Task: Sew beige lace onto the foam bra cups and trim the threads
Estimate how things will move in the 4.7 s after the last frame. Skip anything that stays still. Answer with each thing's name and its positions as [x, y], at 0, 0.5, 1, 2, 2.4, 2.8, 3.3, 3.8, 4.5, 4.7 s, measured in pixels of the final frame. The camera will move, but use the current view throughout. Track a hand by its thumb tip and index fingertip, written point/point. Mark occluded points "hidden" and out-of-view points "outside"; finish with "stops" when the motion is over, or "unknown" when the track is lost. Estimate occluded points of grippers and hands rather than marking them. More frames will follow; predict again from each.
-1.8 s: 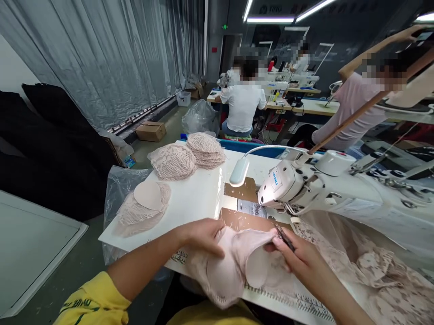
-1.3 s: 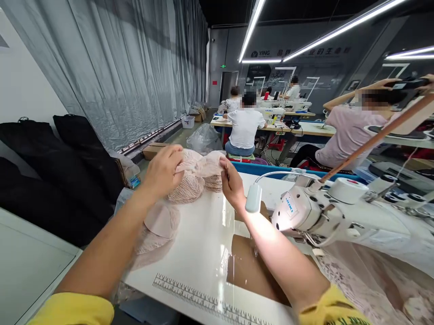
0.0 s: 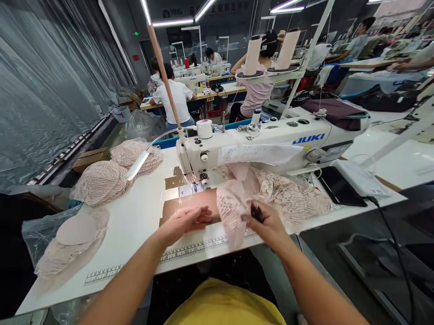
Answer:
black thread snips: [256, 213] [261, 249] [208, 223] [231, 204] [242, 207] stops
foam bra cup with beige lace: [234, 206] [218, 256] [155, 268] [167, 228] [173, 222] [191, 244] [214, 261] [195, 225] [198, 279] [200, 282]
foam bra cup with beige lace: hidden hidden hidden [130, 250] [127, 239] stops
left hand: [203, 210]/[211, 212] [206, 236]/[212, 241] [171, 227]/[178, 215] [138, 205]/[139, 191] [173, 215]/[170, 224] [181, 230]/[182, 240] [185, 198]/[183, 186] [191, 310]/[196, 245] outside/[191, 288] outside/[180, 236]
right hand: [241, 214]/[250, 221] [256, 263]/[246, 259] [204, 227]/[198, 227] [228, 206]/[225, 200] [206, 220]/[203, 205] [201, 233]/[199, 229] [223, 232]/[218, 227] [199, 265]/[197, 263] [195, 270]/[199, 271] [193, 286]/[200, 286]

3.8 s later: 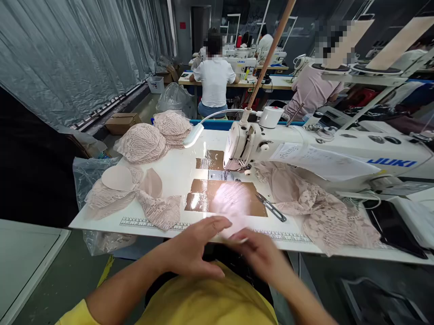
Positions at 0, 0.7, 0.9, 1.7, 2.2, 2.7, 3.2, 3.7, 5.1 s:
foam bra cup with beige lace: [231, 209] [228, 257] [231, 261] [228, 239] [229, 252] [224, 215] [223, 228] [223, 231] [203, 193]
left hand: [221, 280]/[232, 227] [197, 301]/[231, 263] [212, 287]/[220, 214] [213, 222]/[215, 236] [217, 261]/[210, 255] [226, 232]/[231, 217] [210, 246]/[215, 210] [220, 235]/[217, 231] [198, 179]/[193, 183]
right hand: [232, 246]/[227, 243] [228, 249]/[229, 251] [227, 262]/[230, 264] [246, 229]/[234, 227] [237, 244]/[238, 252] [232, 221]/[233, 227] [231, 230]/[230, 229] [223, 222]/[227, 228] [241, 196]/[238, 195]

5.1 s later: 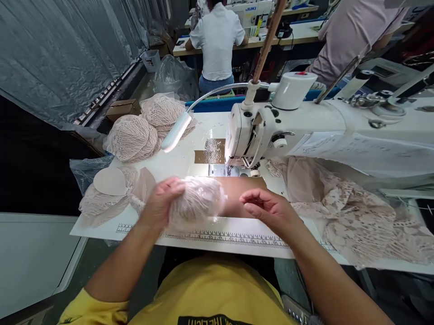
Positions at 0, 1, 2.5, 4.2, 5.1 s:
foam bra cup with beige lace: [197, 202] [209, 193] [193, 196] [159, 187] [159, 187]
foam bra cup with beige lace: [142, 190] [142, 190] [142, 190] [229, 248] [216, 259]
left hand: [187, 187]/[184, 190] [228, 186]/[231, 184] [187, 189]/[187, 178] [186, 231]/[198, 221] [197, 274]/[208, 241]
right hand: [244, 205]/[241, 200] [237, 189]/[229, 187] [234, 186]/[226, 180] [256, 251]/[256, 246] [232, 239]/[228, 225]

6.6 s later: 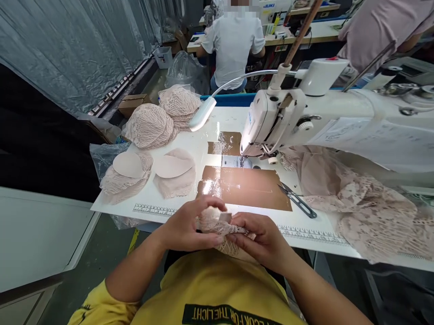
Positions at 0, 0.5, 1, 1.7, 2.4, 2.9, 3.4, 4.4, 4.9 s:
foam bra cup with beige lace: [225, 231] [232, 224] [238, 221] [208, 172] [223, 170] [222, 164] [221, 163] [231, 201] [226, 192]
left hand: [218, 238]/[223, 212] [232, 216]/[231, 219] [237, 203]/[229, 214] [193, 152]/[190, 160] [246, 183]/[238, 188] [240, 169]/[242, 170] [240, 164]/[240, 165] [238, 182]/[243, 178] [235, 175]/[243, 167]
right hand: [230, 235]/[228, 236] [234, 207]/[238, 215] [240, 199]/[238, 201] [264, 183]/[259, 181] [255, 188]/[242, 183] [254, 179]/[241, 170] [257, 180]/[241, 169] [252, 180]/[240, 174] [251, 176]/[241, 173]

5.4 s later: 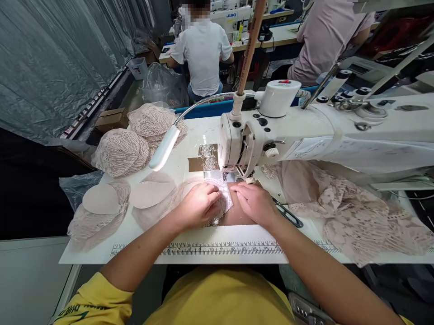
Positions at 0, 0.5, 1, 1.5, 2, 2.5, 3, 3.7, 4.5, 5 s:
foam bra cup with beige lace: [205, 201] [203, 201] [206, 201] [205, 202] [203, 200] [204, 200] [199, 186] [197, 176] [204, 191] [210, 209]
left hand: [220, 205]/[223, 199] [216, 202]/[215, 206] [217, 211]/[228, 208] [217, 211]/[230, 207] [219, 207]/[227, 197] [217, 203]/[227, 195] [214, 188]/[224, 181] [213, 184]/[225, 180] [211, 182]/[209, 179] [218, 192]/[219, 189]
right hand: [240, 192]/[230, 190] [240, 213]/[227, 208] [243, 218]/[229, 212] [245, 212]/[231, 205] [245, 212]/[232, 209] [245, 211]/[232, 209] [239, 197]/[229, 196] [237, 191]/[224, 183] [236, 189]/[225, 184] [237, 189]/[227, 184]

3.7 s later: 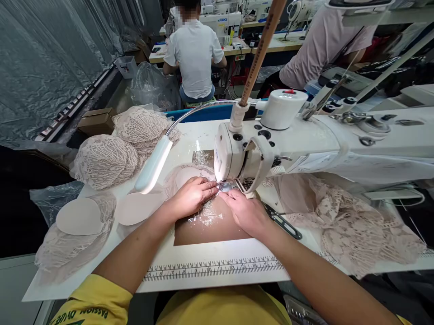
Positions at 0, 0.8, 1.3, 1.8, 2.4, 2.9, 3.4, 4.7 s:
foam bra cup with beige lace: [191, 184] [199, 201] [205, 220] [198, 217] [197, 216] [197, 216] [197, 216] [199, 210]
left hand: [209, 195]/[221, 190] [207, 193]/[204, 189] [214, 204]/[215, 200] [189, 188]/[190, 180] [73, 149]/[80, 152] [95, 139]/[92, 145] [172, 211]/[177, 199] [207, 207]/[213, 203]
right hand: [234, 202]/[220, 193] [233, 200]/[222, 194] [234, 199]/[223, 194] [231, 203]/[222, 198] [231, 201]/[223, 197] [231, 200]/[221, 197] [232, 204]/[225, 203] [220, 224]/[218, 219]

